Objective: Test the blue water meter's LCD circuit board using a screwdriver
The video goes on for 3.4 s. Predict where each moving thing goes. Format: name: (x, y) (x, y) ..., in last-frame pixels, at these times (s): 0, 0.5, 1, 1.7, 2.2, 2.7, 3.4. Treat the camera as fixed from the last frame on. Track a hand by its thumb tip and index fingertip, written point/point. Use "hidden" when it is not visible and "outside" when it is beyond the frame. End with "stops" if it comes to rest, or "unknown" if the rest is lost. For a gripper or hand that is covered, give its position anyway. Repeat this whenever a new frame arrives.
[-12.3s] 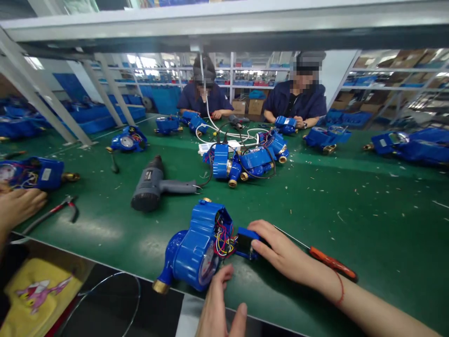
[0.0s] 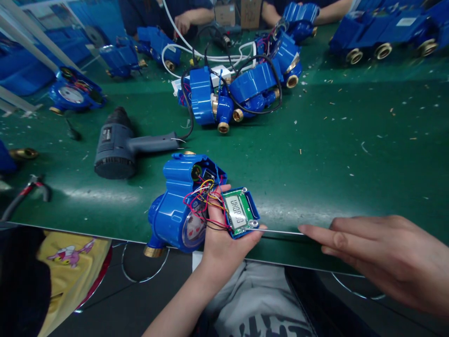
orange-handled screwdriver: (314, 235) (313, 234) (316, 235) (311, 232) (313, 229) (310, 227) (306, 225)
right hand: (335, 245)/(302, 232) (333, 246)/(301, 231) (324, 242)/(298, 238) (327, 243)/(300, 228) (333, 236)/(301, 226) unknown

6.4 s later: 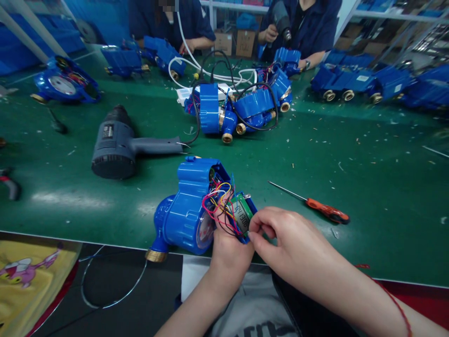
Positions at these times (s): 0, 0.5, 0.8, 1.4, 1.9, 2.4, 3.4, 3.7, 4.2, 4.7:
orange-handled screwdriver: (311, 203) (311, 203) (311, 203) (308, 201) (326, 204) (307, 244) (301, 234) (300, 234) stops
left hand: (258, 223)/(227, 193) (257, 221)/(230, 195) (251, 220)/(231, 196) (265, 230)/(229, 196) (272, 234)/(235, 195) (275, 232)/(237, 195) (275, 236)/(239, 193) stops
right hand: (259, 234)/(254, 240) (261, 233)/(255, 238) (260, 236)/(254, 239) (312, 187)/(302, 184) (327, 216)/(319, 207) (326, 262)/(295, 237) (319, 238)/(285, 228) (320, 240)/(286, 228) (310, 238)/(284, 221) unknown

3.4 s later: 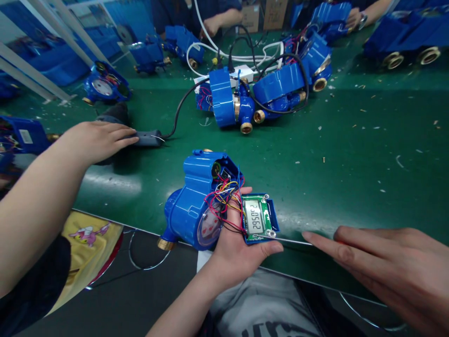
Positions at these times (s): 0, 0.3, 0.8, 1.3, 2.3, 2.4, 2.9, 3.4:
right hand: (350, 256)/(303, 236) (350, 258)/(304, 237) (336, 254)/(301, 229) unknown

